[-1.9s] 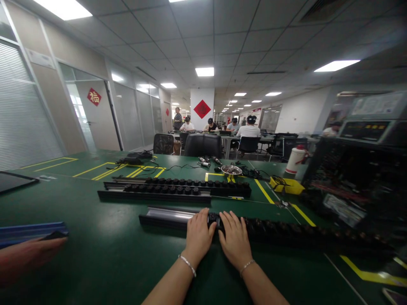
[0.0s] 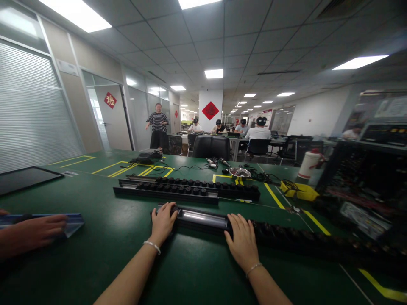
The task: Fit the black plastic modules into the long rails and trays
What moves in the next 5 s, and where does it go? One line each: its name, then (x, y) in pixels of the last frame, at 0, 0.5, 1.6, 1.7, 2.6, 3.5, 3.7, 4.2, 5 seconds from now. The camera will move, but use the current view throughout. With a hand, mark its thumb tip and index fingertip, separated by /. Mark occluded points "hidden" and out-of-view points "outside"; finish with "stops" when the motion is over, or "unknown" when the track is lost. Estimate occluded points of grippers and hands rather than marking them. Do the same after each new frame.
black plastic module: (170, 211) (160, 209) (122, 213) (122, 214) (125, 217) stops
black plastic module: hidden hidden hidden hidden (228, 223) (192, 216) (184, 214) (166, 210) (140, 205)
left hand: (175, 211)/(175, 205) (164, 208)/(163, 202) (122, 209)/(120, 208) unknown

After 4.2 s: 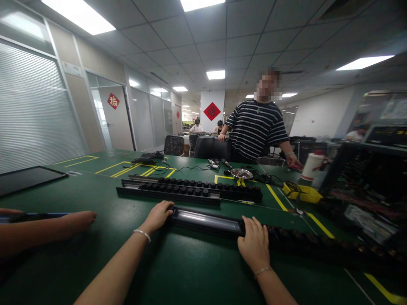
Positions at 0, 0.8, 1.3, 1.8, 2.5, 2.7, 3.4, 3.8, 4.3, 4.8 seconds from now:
black plastic module: (169, 211) (142, 205) (140, 208) (136, 213) stops
black plastic module: (242, 227) (242, 227) (242, 227) (242, 227) (235, 225) (229, 224) (209, 220) (198, 217) (181, 212) (161, 209)
left hand: (171, 211)/(175, 205) (143, 205)/(145, 200) (135, 208)/(135, 200) (229, 226)/(227, 215) (241, 229)/(239, 221) (235, 228)/(233, 221) (211, 222)/(212, 214) (200, 220)/(202, 212) (180, 216)/(185, 209) (159, 211)/(163, 204)
right hand: (247, 237)/(243, 218) (247, 237)/(243, 218) (247, 237)/(243, 218) (253, 237)/(246, 218) (253, 237)/(246, 219) (252, 237)/(245, 219) (251, 237)/(244, 221) (251, 237)/(243, 230) (250, 237)/(243, 234) (251, 237)/(244, 234)

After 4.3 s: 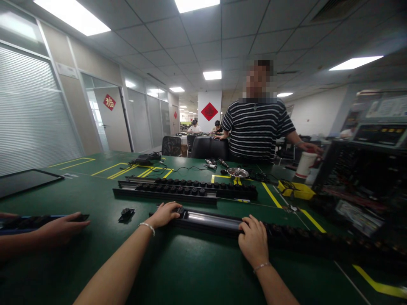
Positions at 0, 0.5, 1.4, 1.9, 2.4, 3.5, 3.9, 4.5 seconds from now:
black plastic module: (177, 212) (158, 209) (136, 213) (139, 210) stops
black plastic module: hidden hidden hidden (252, 228) (248, 226) (230, 223) (216, 221) (217, 225)
left hand: (177, 215)/(182, 208) (156, 211)/(160, 204) (133, 213)/(138, 208) (233, 225)/(232, 215) (255, 231)/(250, 221) (236, 226)/(235, 219) (224, 224)/(223, 216) (223, 229)/(223, 221)
right hand: (246, 234)/(239, 231) (246, 234)/(239, 231) (246, 234)/(239, 232) (269, 233)/(266, 219) (264, 231)/(261, 221) (262, 230)/(259, 220) (261, 230)/(259, 220) (266, 233)/(263, 224)

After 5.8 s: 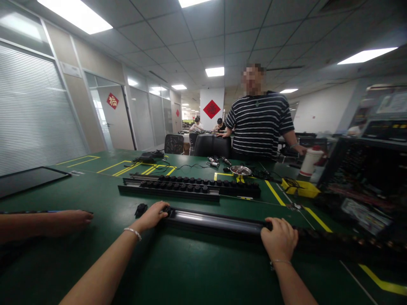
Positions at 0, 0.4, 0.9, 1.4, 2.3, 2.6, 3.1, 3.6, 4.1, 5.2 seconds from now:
black plastic module: (167, 213) (152, 210) (140, 213) (138, 215) (133, 215) stops
black plastic module: hidden hidden hidden hidden (255, 224) (249, 223) (242, 223) (232, 222) (230, 222) (219, 219)
left hand: (166, 214)/(170, 208) (152, 211)/(157, 205) (139, 215)/(144, 209) (141, 214)/(142, 203) (210, 223)/(209, 213) (210, 224)/(210, 214) (227, 244)/(230, 230) (243, 249)/(241, 224) (245, 244)/(237, 224) (222, 222)/(221, 215)
right hand: (268, 229)/(266, 221) (268, 229)/(266, 221) (269, 229)/(267, 221) (265, 227)/(267, 219) (254, 225)/(255, 218) (248, 224)/(249, 218) (237, 222)/(240, 217) (238, 220)/(234, 218) (245, 221)/(243, 219) (245, 222)/(242, 221)

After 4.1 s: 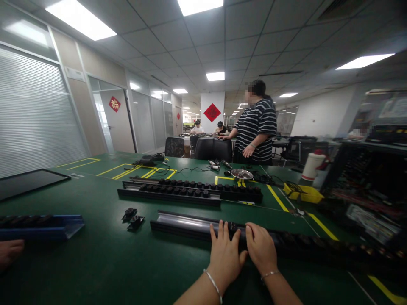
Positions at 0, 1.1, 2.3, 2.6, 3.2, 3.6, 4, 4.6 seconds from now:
black plastic module: (231, 229) (220, 225) (186, 223) (175, 221) (154, 216) (143, 214) (142, 216) (140, 218)
left hand: (248, 252)/(239, 230) (224, 228)/(222, 221) (187, 221)/(187, 214) (176, 219)/(176, 212) (154, 213)/(154, 207) (142, 214)/(142, 209) unknown
right hand: (247, 228)/(245, 226) (248, 228)/(244, 228) (248, 229)/(244, 229) (247, 229)/(244, 229) (248, 229)/(244, 229) (248, 229)/(244, 229) (249, 230)/(246, 227) (285, 232)/(287, 238)

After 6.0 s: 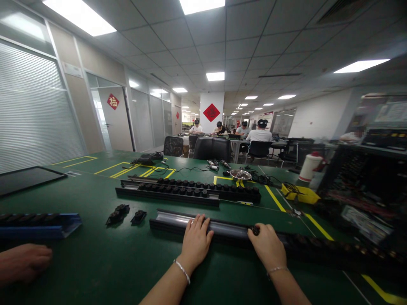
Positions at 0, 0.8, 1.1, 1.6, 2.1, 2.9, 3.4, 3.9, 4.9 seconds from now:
black plastic module: (256, 231) (237, 229) (228, 227) (217, 226) (204, 223) (185, 220) (174, 218) (161, 214) (142, 210)
left hand: (211, 231)/(210, 220) (217, 232)/(213, 219) (227, 231)/(224, 220) (223, 231)/(222, 223) (208, 227)/(209, 220) (185, 223)/(188, 215) (173, 220)/(177, 212) (161, 216)/(165, 209) (141, 211)/(144, 206)
right hand: (252, 228)/(254, 228) (237, 227)/(237, 224) (238, 228)/(232, 225) (241, 232)/(238, 224) stops

